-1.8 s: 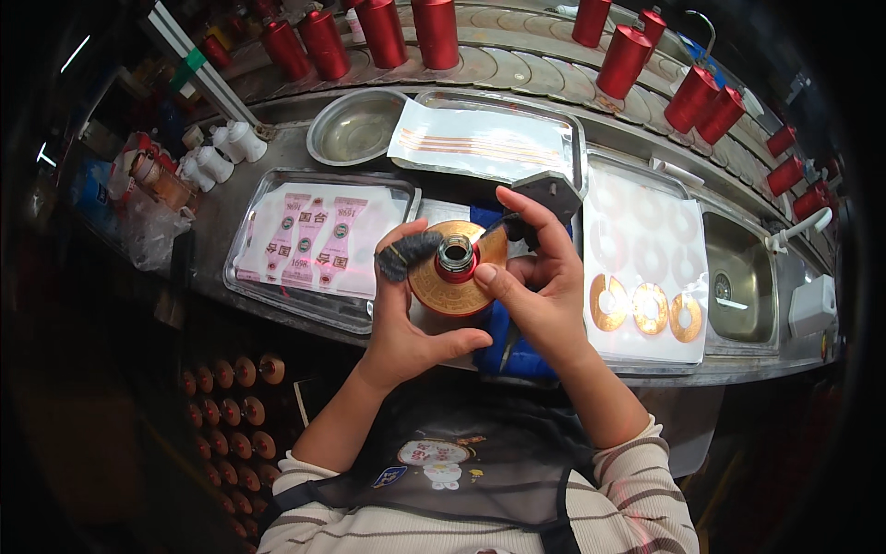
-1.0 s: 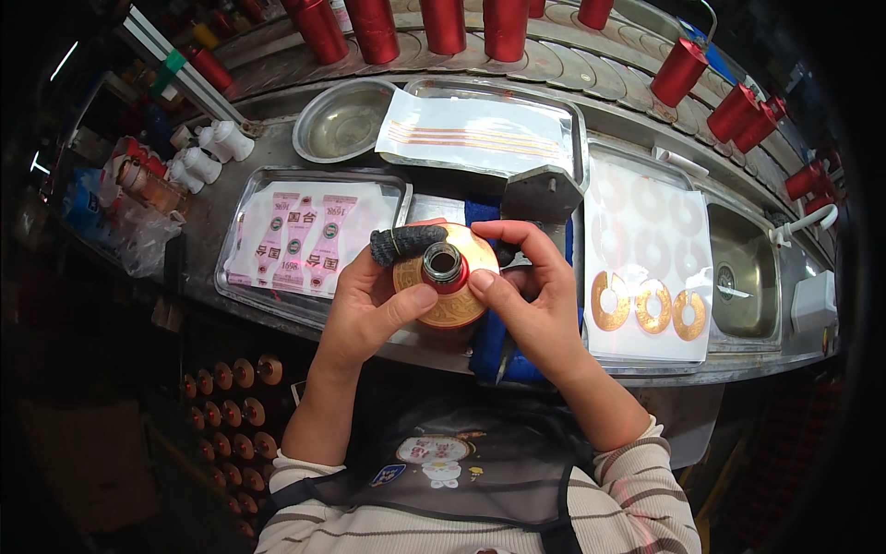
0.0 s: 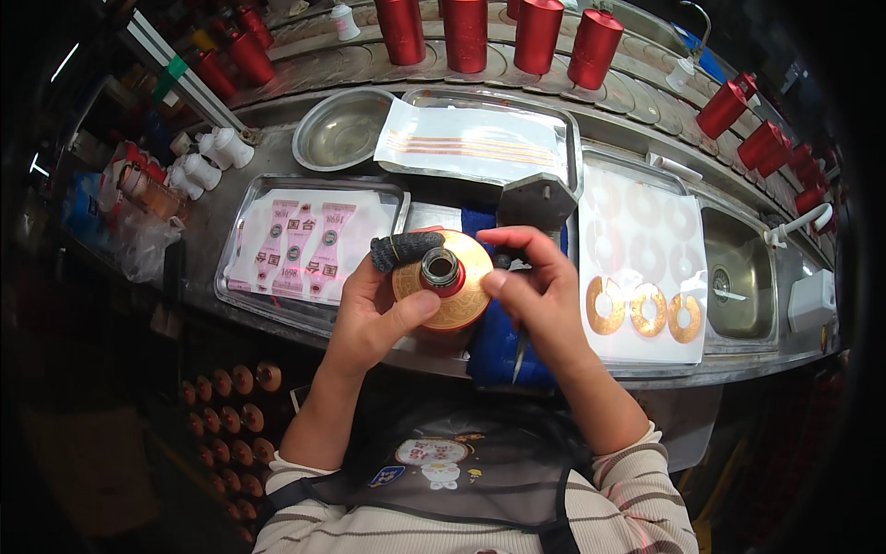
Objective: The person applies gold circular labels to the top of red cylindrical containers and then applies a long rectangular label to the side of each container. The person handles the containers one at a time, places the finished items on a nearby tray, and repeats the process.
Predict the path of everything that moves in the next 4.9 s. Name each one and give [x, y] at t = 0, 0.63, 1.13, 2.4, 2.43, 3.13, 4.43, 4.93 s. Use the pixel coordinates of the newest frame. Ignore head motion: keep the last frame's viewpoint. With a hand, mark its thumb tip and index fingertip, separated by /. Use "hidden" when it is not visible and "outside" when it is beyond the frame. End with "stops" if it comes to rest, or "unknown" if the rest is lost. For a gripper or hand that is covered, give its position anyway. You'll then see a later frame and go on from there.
red cylindrical bottle: [442, 289] [447, 292] [448, 294] [472, 237] [474, 237] [479, 231] [479, 238] [457, 258]
gold ring label: [443, 294] [450, 295] [454, 295] [467, 219] [470, 220] [480, 208] [476, 221] [462, 244]
dark blue squeegee card: [521, 352] [531, 265] [561, 262] [482, 277] [479, 280] [519, 240] [497, 254] [477, 322]
left hand: [432, 299]/[430, 237] [444, 301]/[438, 238] [448, 303]/[442, 242] [512, 270]/[442, 212] [513, 266]/[443, 210] [514, 272]/[439, 192] [506, 282]/[454, 205] [499, 283]/[418, 215]
right hand: [498, 266]/[492, 234] [517, 255]/[527, 231] [549, 241]/[558, 222] [476, 275]/[481, 268] [469, 276]/[472, 270] [514, 241]/[500, 234] [491, 270]/[488, 246] [473, 324]/[465, 309]

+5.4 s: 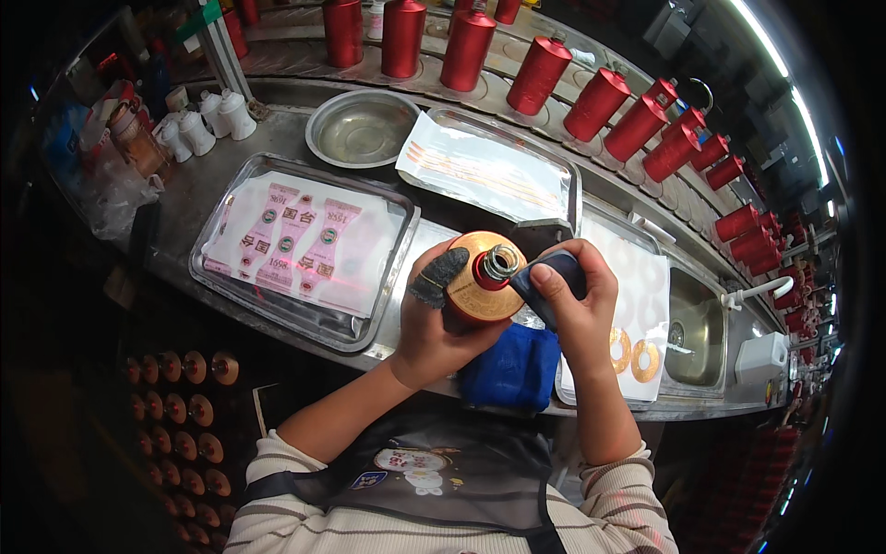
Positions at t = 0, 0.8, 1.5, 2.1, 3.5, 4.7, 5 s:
red cylindrical bottle: [479, 288] [470, 287] [465, 308] [476, 302] [468, 296] [547, 315] [544, 315]
gold ring label: [483, 287] [480, 295] [480, 275] [478, 288] [483, 257] hidden hidden
dark blue squeegee card: [547, 284] [516, 226] [523, 310] [525, 373] hidden hidden hidden
left hand: [502, 324]/[463, 250] [476, 356]/[467, 238] [491, 335]/[475, 280] [485, 335]/[462, 239] [489, 297]/[461, 251] [555, 311]/[500, 269] [553, 324]/[504, 278]
right hand: [534, 267]/[545, 264] [496, 224]/[509, 214] [496, 340]/[499, 304] [500, 338]/[523, 273] [472, 342]/[460, 306] [521, 388]/[549, 334] [525, 389]/[551, 334]

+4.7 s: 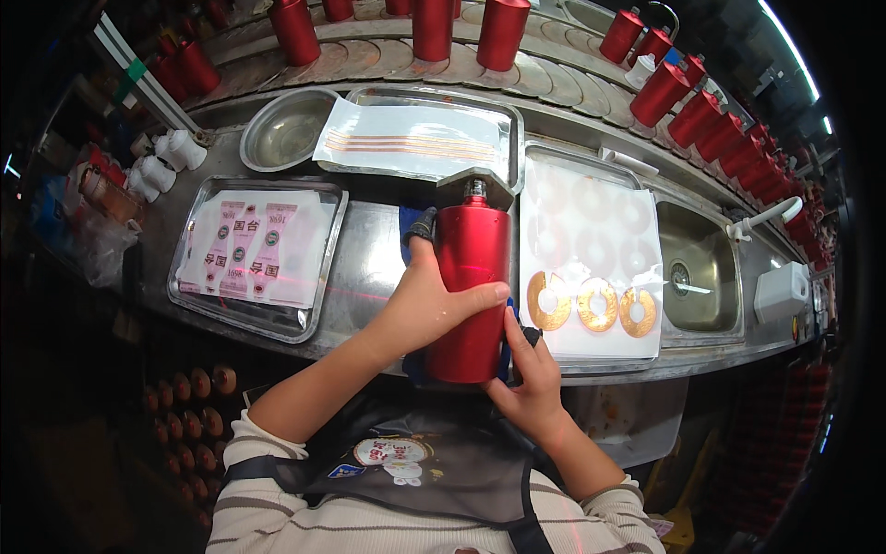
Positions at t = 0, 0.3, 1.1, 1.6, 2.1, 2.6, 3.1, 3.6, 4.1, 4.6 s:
red cylindrical bottle: [469, 288] [463, 288] [450, 290] stops
long pink printed label: [270, 249] [270, 249] [270, 249] [304, 232] [315, 205] [332, 344] [448, 308] [446, 297] [454, 298] [456, 297]
left hand: [502, 282]/[442, 244] [500, 298]/[448, 253] [262, 278]/[252, 239] [311, 236]/[312, 210] [315, 202]/[308, 196] [316, 322]/[287, 256] [460, 238]/[451, 212] [437, 217]/[432, 185] [455, 365]/[446, 279] [460, 355]/[450, 261]
right hand: [489, 375]/[507, 310] [493, 376]/[508, 310] [558, 359]/[566, 302] [557, 352]/[565, 300] [545, 359]/[550, 307] [497, 368]/[502, 302] [516, 353]/[515, 309] [453, 354]/[451, 288] [464, 352]/[468, 277] [462, 306]/[478, 217]

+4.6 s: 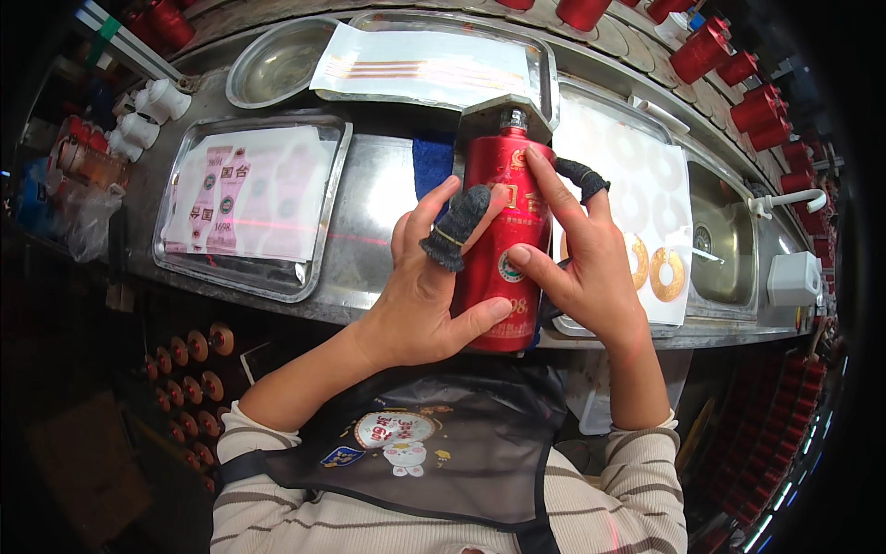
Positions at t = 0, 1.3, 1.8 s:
left hand: [506, 309]/[501, 203] [502, 328]/[501, 225] [494, 322]/[493, 219]
right hand: [510, 254]/[532, 155] [511, 288]/[524, 188] [512, 311]/[532, 211]

